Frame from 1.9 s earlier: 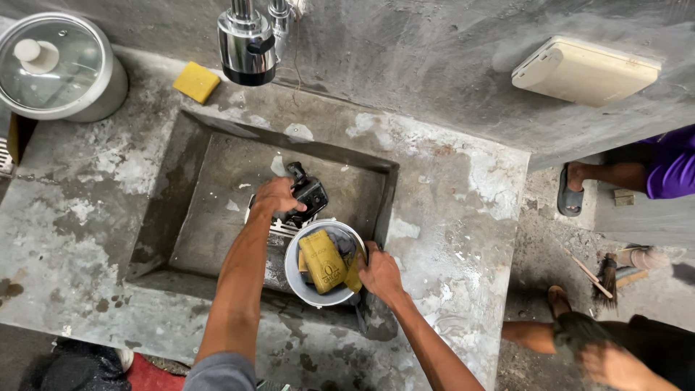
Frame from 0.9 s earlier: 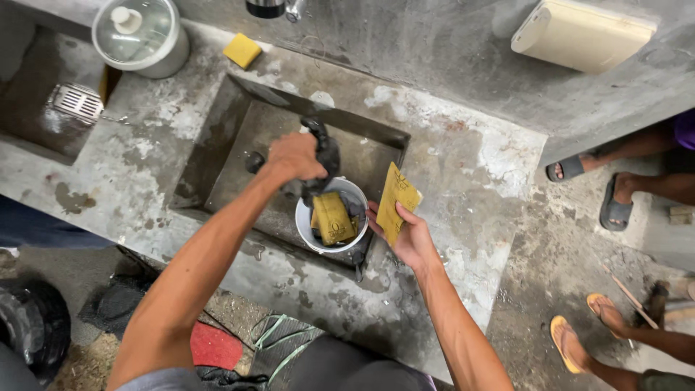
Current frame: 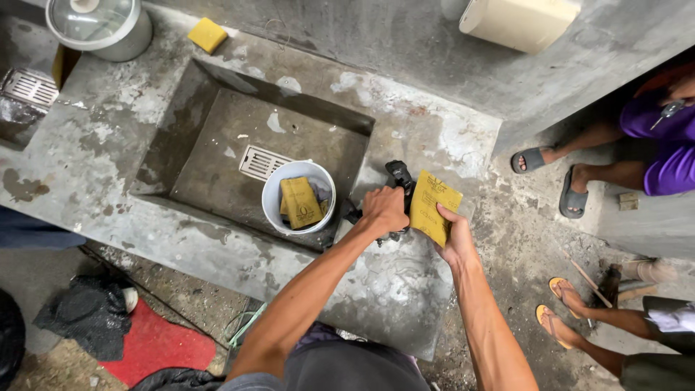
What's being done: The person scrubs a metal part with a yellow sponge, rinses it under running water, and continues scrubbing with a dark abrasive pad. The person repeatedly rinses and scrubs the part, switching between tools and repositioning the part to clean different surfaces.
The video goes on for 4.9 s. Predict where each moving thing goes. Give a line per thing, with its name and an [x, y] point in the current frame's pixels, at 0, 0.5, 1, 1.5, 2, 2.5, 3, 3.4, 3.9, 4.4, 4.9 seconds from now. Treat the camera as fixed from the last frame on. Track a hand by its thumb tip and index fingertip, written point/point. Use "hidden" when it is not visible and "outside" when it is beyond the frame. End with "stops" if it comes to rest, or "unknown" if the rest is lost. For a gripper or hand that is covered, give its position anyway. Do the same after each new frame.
black metal caliper bracket: [397, 178] [392, 175] [355, 174] [328, 195] [349, 247] [364, 263] [370, 261] stops
black brake caliper body: [378, 220] [401, 195] stops
yellow-backed dark sandpaper sheet: [433, 206] [438, 220] [444, 243] [433, 262] [418, 248] [407, 282] [385, 243] [385, 246] [389, 266] [432, 276] [385, 244]
left hand: [397, 216]/[396, 206] [398, 188]/[389, 191] [359, 172]/[361, 182] [306, 196]/[319, 208] [323, 236]/[335, 247] [370, 252]/[365, 259] [379, 281]/[372, 259] [378, 283]/[370, 262] [380, 284]/[368, 256] [376, 281]/[367, 259] [378, 280]/[366, 253]
right hand: [440, 206]/[429, 200] [444, 218]/[437, 215] [443, 239]/[437, 240] [434, 254]/[432, 256] [429, 239]/[428, 237] [399, 274]/[423, 270] [376, 243]/[401, 250] [376, 243]/[399, 251] [375, 254]/[400, 256] [428, 260]/[435, 260] [377, 237]/[404, 239]

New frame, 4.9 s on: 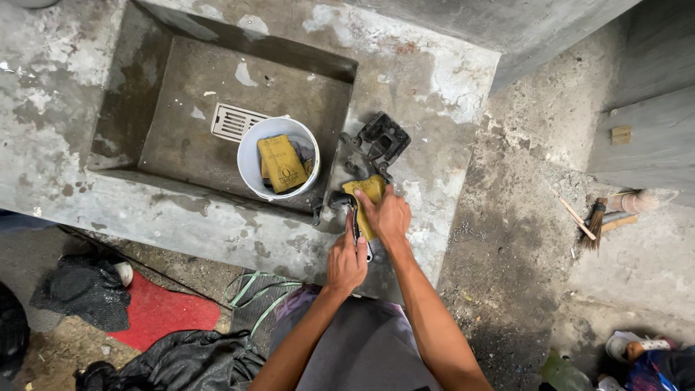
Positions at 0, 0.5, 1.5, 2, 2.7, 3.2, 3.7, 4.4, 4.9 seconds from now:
black metal caliper bracket: [353, 220] [352, 222] [358, 246] stops
yellow-backed dark sandpaper sheet: [366, 200] [371, 208] [421, 242] [420, 252] [407, 209] [391, 214] [397, 217] [385, 227] [391, 227]
folded yellow sandpaper sheet: [281, 163] [281, 163] [295, 148] stops
small yellow and brown sanding block: hidden hidden hidden hidden [296, 169] [368, 198] [377, 201] [392, 199] [398, 197]
left hand: [361, 238]/[347, 211] [363, 237]/[349, 214] [288, 148]/[294, 151] [283, 162]/[280, 154] [296, 168]/[293, 160] [367, 190]/[368, 186] [380, 200]/[371, 187] [375, 198]/[368, 180] [366, 198]/[377, 189]
right hand: [357, 194]/[385, 194] [364, 199]/[386, 202] [435, 230]/[427, 232] [436, 245]/[427, 245] [418, 201]/[413, 202] [399, 196]/[392, 190] [397, 206]/[398, 190] [404, 201]/[391, 196] [411, 195]/[401, 186]

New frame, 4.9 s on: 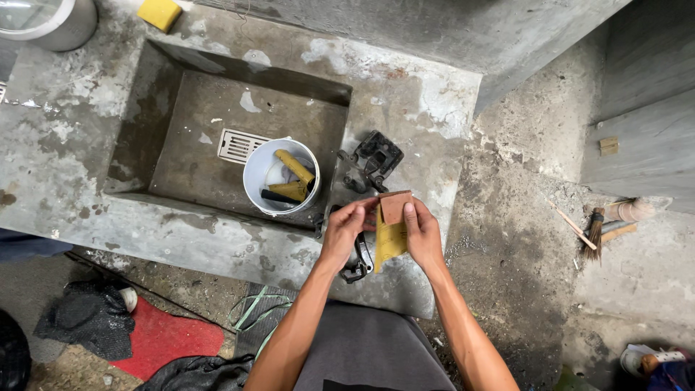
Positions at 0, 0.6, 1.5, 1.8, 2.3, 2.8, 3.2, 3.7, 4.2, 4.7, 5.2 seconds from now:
black metal caliper bracket: [357, 261] [357, 261] [365, 240] [367, 241] [364, 236] [360, 235] [359, 235] [357, 234] [356, 232] [357, 232] [357, 238]
yellow-backed dark sandpaper sheet: [390, 236] [392, 235] [387, 241] [366, 229] [365, 228] [365, 225] [369, 241] [362, 232] [361, 226] [365, 230] [367, 234]
left hand: [365, 209]/[375, 201] [384, 217]/[379, 206] [344, 221]/[330, 204] [351, 224]/[333, 204] [351, 227]/[337, 209] [353, 229]/[330, 212] stops
right hand: [407, 204]/[397, 197] [389, 219]/[393, 208] [382, 217]/[391, 212] [359, 224]/[373, 218] [358, 220]/[371, 215] [362, 214]/[374, 214] [363, 221]/[377, 218] [360, 220]/[374, 216] [354, 218]/[367, 215] [355, 218]/[368, 216] [363, 219]/[377, 216]

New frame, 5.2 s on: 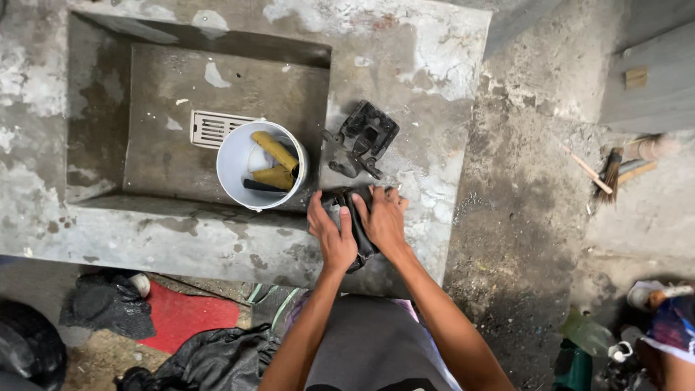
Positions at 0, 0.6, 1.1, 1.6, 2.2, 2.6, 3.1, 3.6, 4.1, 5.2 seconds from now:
black metal caliper bracket: [350, 228] [353, 226] [339, 237] [351, 216] [385, 240] [377, 246] [373, 249] [363, 225] [360, 214] [368, 211]
yellow-backed dark sandpaper sheet: [364, 213] [415, 229] [383, 234] [378, 209] [424, 204] [420, 236] [413, 240] [391, 212] [387, 206] [386, 198]
small yellow and brown sanding block: hidden [412, 211] [396, 202] [374, 189] hidden hidden hidden hidden hidden hidden
left hand: [346, 210]/[320, 193] [348, 215]/[323, 185] [326, 236]/[309, 202] [360, 237]/[344, 187] [400, 259]/[376, 213] [399, 271]/[384, 244] [391, 262]/[384, 249] [368, 226]/[366, 207] [362, 217]/[361, 197] [370, 218]/[367, 201]
right hand: [357, 198]/[373, 191] [410, 214]/[418, 205] [372, 228]/[382, 217] [371, 199]/[381, 187] [406, 195]/[411, 190] [401, 229]/[413, 231] [397, 230]/[413, 232] [380, 202]/[393, 204] [368, 193]/[381, 192] [361, 187]/[375, 189]

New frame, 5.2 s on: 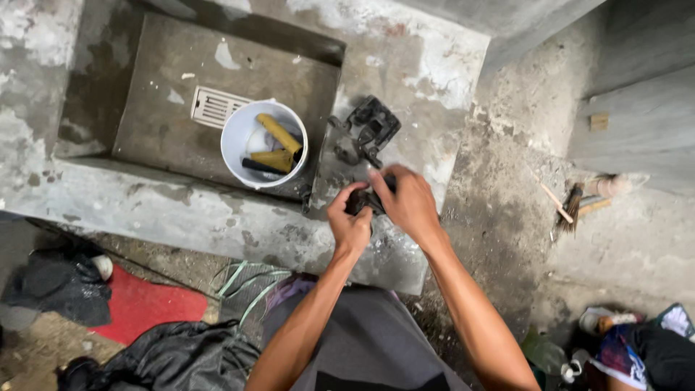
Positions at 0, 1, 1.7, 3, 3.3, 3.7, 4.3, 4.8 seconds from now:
black metal caliper bracket: [364, 201] [364, 205] [366, 203] [350, 214] [343, 219] [338, 223] [345, 217] [342, 220]
yellow-backed dark sandpaper sheet: [387, 185] [388, 187] [401, 191] [383, 193] [369, 202] [373, 201] [424, 218] [393, 235]
left hand: [365, 208]/[364, 191] [367, 213]/[366, 196] [366, 209]/[363, 194] [334, 210]/[332, 189] [326, 214]/[325, 196] [316, 220]/[315, 199] [312, 211]/[312, 188] [303, 203]/[315, 193]
right hand: [365, 171]/[376, 177] [371, 175]/[384, 182] [383, 175]/[393, 175] [387, 172]/[390, 185] [380, 177]/[385, 189] [368, 184]/[376, 195] [426, 185]/[434, 195] [401, 196]/[388, 204]

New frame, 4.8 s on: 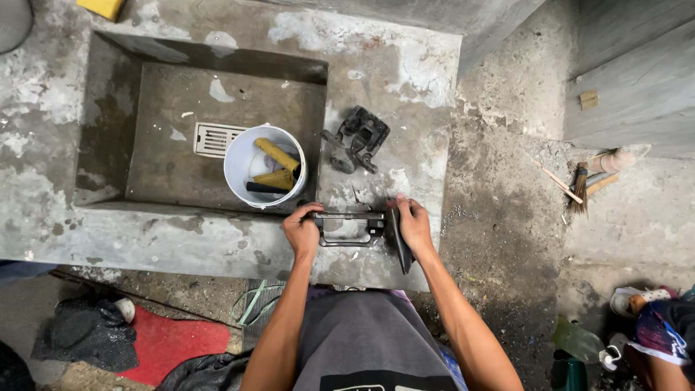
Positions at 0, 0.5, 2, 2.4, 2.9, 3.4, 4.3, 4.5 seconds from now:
black metal caliper bracket: [347, 228] [344, 223] [344, 223] [344, 223] [344, 223] [344, 223] [341, 225] [333, 225]
small white plastic bucket: [265, 166] [264, 166] [439, 166] [439, 166] [442, 155] [436, 155] stops
yellow-backed dark sandpaper sheet: [400, 237] [429, 249] [482, 235] [451, 207] [416, 175] [398, 188] [367, 212] hidden
left hand: [308, 218]/[319, 207] [247, 186]/[245, 185] [394, 150]/[396, 126] [397, 151]/[398, 128] [409, 136]/[398, 114] [329, 199]/[324, 187] [330, 220]/[325, 211] [332, 222]/[325, 214]
right hand: [401, 198]/[390, 208] [436, 208]/[429, 222] [498, 195]/[489, 201] [390, 169]/[392, 168] [404, 143]/[408, 138] [359, 199]/[384, 192] [358, 203]/[371, 205] [347, 202]/[359, 203]

